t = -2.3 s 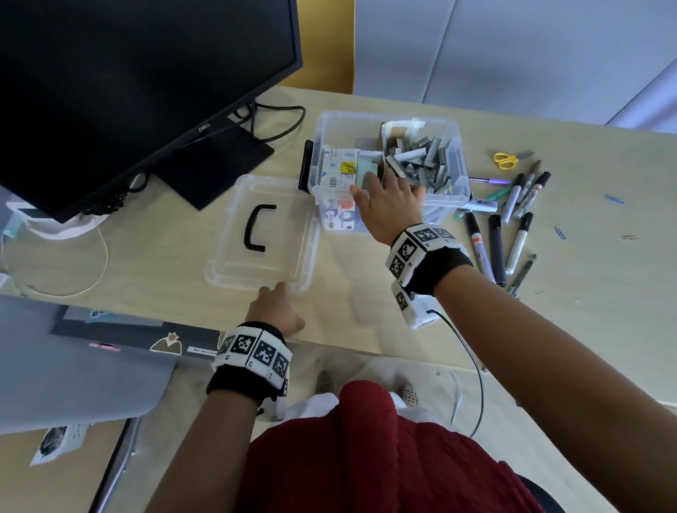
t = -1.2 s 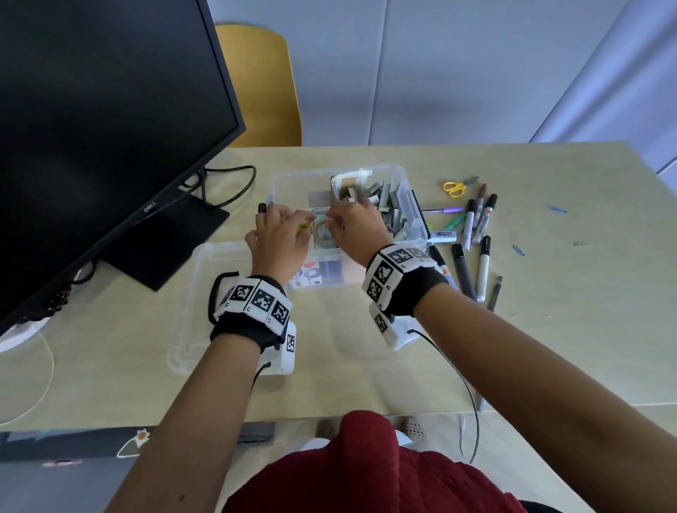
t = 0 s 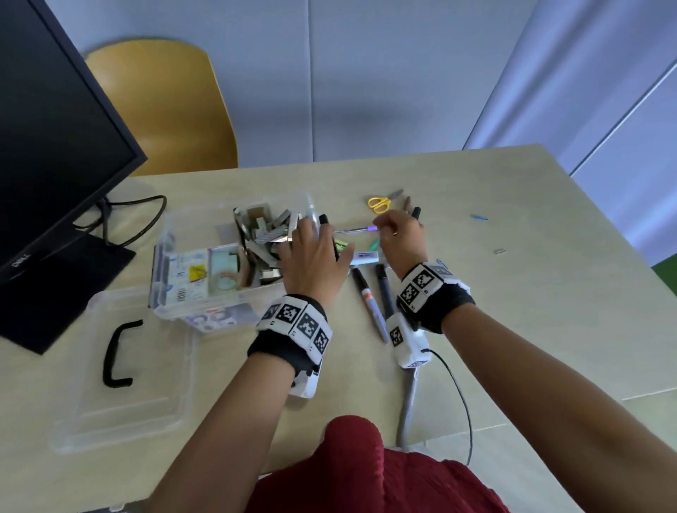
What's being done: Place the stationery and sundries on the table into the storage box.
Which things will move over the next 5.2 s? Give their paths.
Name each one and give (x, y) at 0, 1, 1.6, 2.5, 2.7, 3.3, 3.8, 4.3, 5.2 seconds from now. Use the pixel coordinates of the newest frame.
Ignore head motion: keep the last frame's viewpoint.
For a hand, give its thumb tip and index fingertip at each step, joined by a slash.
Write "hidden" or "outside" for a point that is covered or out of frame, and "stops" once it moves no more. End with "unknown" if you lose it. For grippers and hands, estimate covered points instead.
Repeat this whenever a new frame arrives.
clear plastic storage box: (235, 262) (251, 249) (251, 248) (248, 252) stops
yellow-green highlighter with black cap: (341, 245) (341, 245) (333, 224) (320, 184) (319, 194) (377, 296) (354, 292) (230, 212) (179, 223)
white marker with orange label: (370, 303) (370, 303) (370, 303) (370, 303) (370, 303) (384, 320) (360, 331) (231, 184) (191, 214)
thick black marker: (385, 290) (385, 290) (385, 290) (385, 290) (385, 290) (385, 290) (378, 296) (382, 275) (200, 171)
flat white highlighter with black cap: (365, 257) (365, 257) (365, 257) (365, 257) (344, 266) (388, 210) (382, 274) (387, 238) (227, 161)
left hand: (345, 241)/(329, 229) (272, 230)/(273, 219) (266, 238)/(271, 233) (340, 172)/(334, 177) (331, 190)/(327, 187) (390, 300)/(376, 305) (372, 300)/(367, 309) (246, 196)/(241, 182) (199, 204)/(201, 205)
right hand: (388, 229)/(374, 223) (334, 196)/(334, 192) (344, 240)/(337, 236) (359, 227)/(350, 221) (361, 253)/(340, 245) (391, 226)/(393, 217) (380, 283)/(392, 285) (371, 246)/(382, 261) (197, 160)/(202, 160)

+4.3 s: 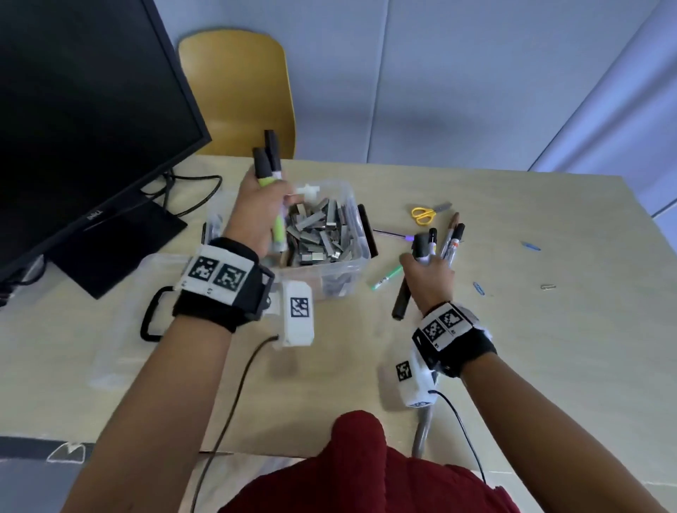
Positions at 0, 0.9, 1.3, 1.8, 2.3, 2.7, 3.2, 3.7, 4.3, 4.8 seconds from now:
clear plastic storage box: (301, 241) (301, 241) (301, 241) (283, 256) (297, 253) stops
yellow-green highlighter with black cap: (271, 201) (226, 203) (233, 241) (233, 241) (233, 241) (233, 241) (233, 241) (233, 241) (233, 241) hidden
white marker with orange label: (276, 175) (233, 195) (239, 212) (240, 235) stops
thick black marker: (407, 288) (201, 144) (193, 184) (187, 227) hidden hidden hidden hidden hidden hidden
flat white highlighter with black cap: (421, 252) (277, 152) (267, 182) (263, 202) (260, 220) (257, 234) stops
green pen: (388, 278) (388, 278) (388, 278) (388, 278) (388, 278) (388, 278) (388, 278) (431, 248) (434, 214) (315, 137)
white marker with yellow label: (433, 240) (433, 240) (433, 240) (433, 240) (433, 240) (433, 240) (434, 244) (412, 240) (425, 230) (302, 147)
bronze-capped grey marker: (450, 233) (450, 233) (450, 233) (450, 233) (450, 233) (450, 233) (450, 233) (450, 233) (446, 220) (412, 155)
white marker with red label: (454, 243) (454, 243) (454, 243) (454, 243) (454, 243) (454, 243) (454, 244) (463, 247) (453, 228) (417, 171)
left hand: (288, 188)/(286, 173) (246, 189)/(248, 190) (229, 195)/(239, 196) (228, 204)/(234, 203) (264, 169)/(278, 168) (415, 201)/(427, 206) (440, 267)/(422, 256) (408, 262)/(396, 250) (418, 253)/(416, 252) (316, 165)/(320, 162)
right hand: (403, 257)/(412, 274) (250, 147)/(254, 148) (246, 199)/(254, 196) (248, 240)/(263, 234) (311, 205)/(298, 209) (442, 232)/(433, 239) (451, 245)/(456, 253) (449, 235)/(455, 246) (446, 234)/(446, 242) (404, 162)/(407, 167)

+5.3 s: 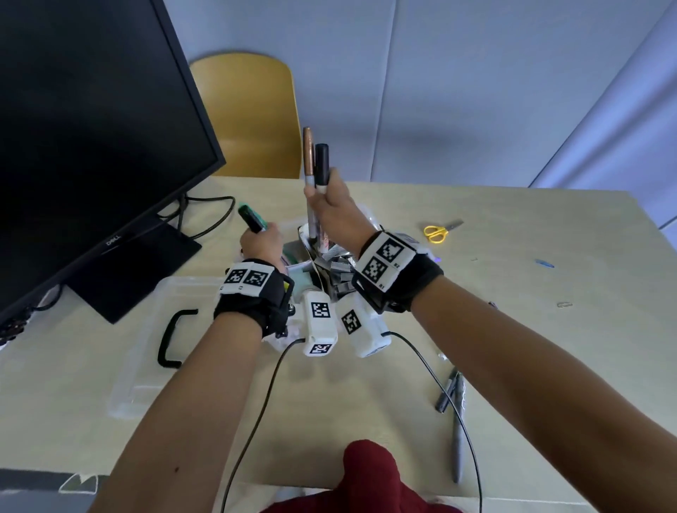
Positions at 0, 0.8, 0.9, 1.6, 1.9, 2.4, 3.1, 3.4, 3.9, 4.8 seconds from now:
clear plastic storage box: (323, 275) (323, 275) (303, 279) (303, 278) (313, 276) (325, 277) (348, 267) (355, 266) stops
green pen: (248, 215) (309, 270) stops
white marker with yellow label: (257, 224) (259, 241) (259, 241) hidden hidden hidden hidden hidden hidden hidden
bronze-capped grey marker: (309, 180) (271, 263) (286, 278) stops
white marker with red label: (322, 193) (261, 255) (262, 257) hidden hidden hidden hidden hidden hidden hidden
slim black pen: (447, 391) (447, 391) (447, 391) (447, 391) (447, 391) (447, 391) (447, 391) (447, 391) (444, 380) (461, 319)
long grey pen: (458, 428) (458, 428) (458, 428) (458, 428) (458, 428) (458, 428) (458, 428) (458, 428) (458, 428) (508, 369)
left hand: (274, 229)/(274, 231) (239, 216)/(248, 209) (245, 222)/(253, 220) (248, 241)/(239, 240) (254, 245)/(255, 229) (253, 268)/(250, 255) (320, 291)/(286, 291) (321, 290)/(286, 288) (463, 296)/(464, 291) (460, 331)/(456, 339)
right hand: (303, 184)/(308, 183) (275, 251)/(280, 241) (277, 249)/(280, 237) (296, 240)/(286, 242) (340, 262)/(348, 241) (377, 262)/(395, 233) (393, 260)/(407, 226) (401, 262)/(406, 239) (458, 391)/(477, 387) (510, 325)/(508, 326)

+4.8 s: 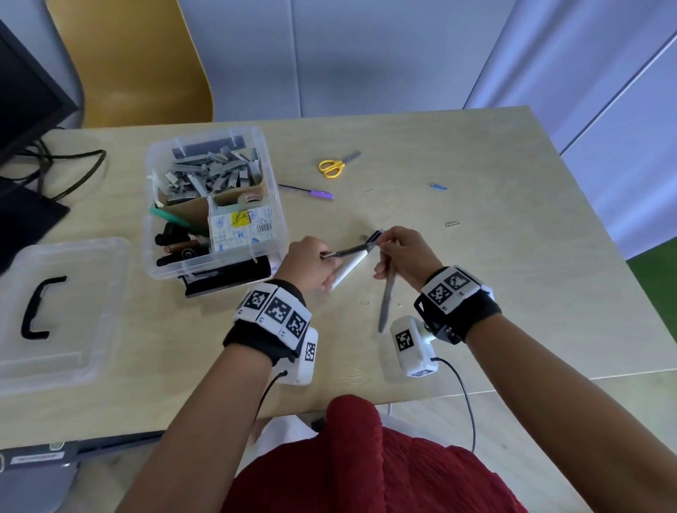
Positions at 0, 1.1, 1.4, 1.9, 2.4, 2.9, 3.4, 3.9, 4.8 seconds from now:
white marker with black cap: (353, 262) (364, 252) (330, 213) (138, 189) (156, 203) (161, 205) hidden hidden hidden
slim black pen: (350, 250) (409, 256) (392, 200) (206, 120) (187, 188) (195, 232) (182, 239) (190, 244) hidden
long grey pen: (388, 290) (414, 296) (379, 251) (181, 193) (173, 204) (183, 233) hidden hidden hidden
left hand: (333, 259)/(333, 268) (349, 267)/(345, 252) (329, 227)/(325, 215) (134, 145)/(158, 176) (168, 202)/(158, 193) (161, 202)/(163, 197) (179, 216)/(174, 214) (181, 224)/(184, 222) (318, 147)/(327, 151)
right hand: (386, 248)/(379, 248) (404, 244)/(399, 254) (384, 195)/(377, 196) (201, 130)/(184, 123) (169, 201)/(167, 199) (168, 231)/(178, 219) (163, 237)/(194, 237) (189, 242)/(201, 244) (358, 184)/(343, 184)

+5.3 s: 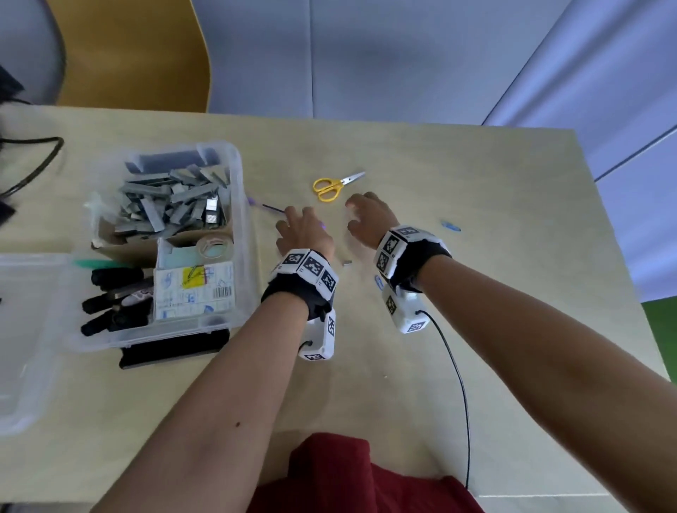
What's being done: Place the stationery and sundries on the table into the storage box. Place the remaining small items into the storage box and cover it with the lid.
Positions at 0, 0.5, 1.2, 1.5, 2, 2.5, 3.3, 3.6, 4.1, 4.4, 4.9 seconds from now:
green pen: (104, 263) (104, 263) (104, 263) (104, 263) (99, 257) (94, 250) hidden hidden (84, 256) stops
purple pen: (277, 209) (299, 238) (138, 186) outside (65, 272) (102, 270) (107, 259) (119, 260) stops
yellow-handled scissors: (335, 186) (335, 198) (294, 183) (204, 184) (111, 255) (127, 289) (139, 280) stops
left hand: (315, 234)/(313, 218) (310, 245)/(314, 229) (159, 119)/(182, 165) (1, 225)/outside (87, 259)/(92, 253) (107, 250)/(97, 235) (79, 241)/(102, 245) (77, 242)/(90, 230) (328, 247)/(341, 247) (342, 262)/(348, 250) (341, 235)/(350, 240)
right hand: (354, 220)/(347, 204) (352, 203)/(351, 195) (292, 197)/(297, 198) (198, 208)/(193, 141) (131, 257)/(106, 237) (133, 292)/(132, 285) (80, 297)/(118, 289) (140, 276)/(150, 273) (393, 281)/(391, 276) (376, 279)/(380, 275) (410, 264)/(398, 260)

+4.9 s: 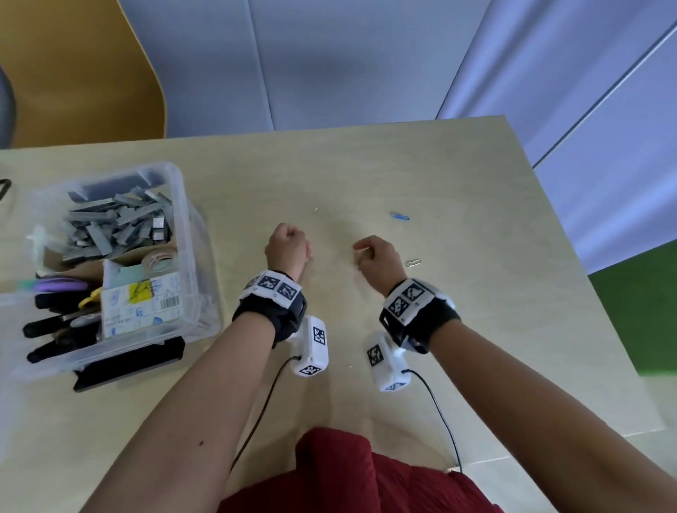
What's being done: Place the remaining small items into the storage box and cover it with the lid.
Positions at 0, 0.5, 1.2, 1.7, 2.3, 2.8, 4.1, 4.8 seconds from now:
silver paper clip: (414, 262) (414, 262) (414, 262) (414, 262) (414, 262) (403, 275) hidden hidden
left hand: (295, 236)/(303, 240) (310, 207)/(312, 207) (314, 225)/(308, 217) (315, 262)/(315, 258) (328, 355)/(313, 327) (312, 365)/(301, 333) (300, 338)/(313, 343) (278, 333)/(294, 326)
right hand: (364, 256)/(353, 254) (409, 211)/(403, 213) (394, 222)/(398, 223) (433, 246)/(436, 254) (433, 262)/(430, 264) (404, 274)/(408, 275) (311, 216)/(319, 222) (326, 228)/(315, 228)

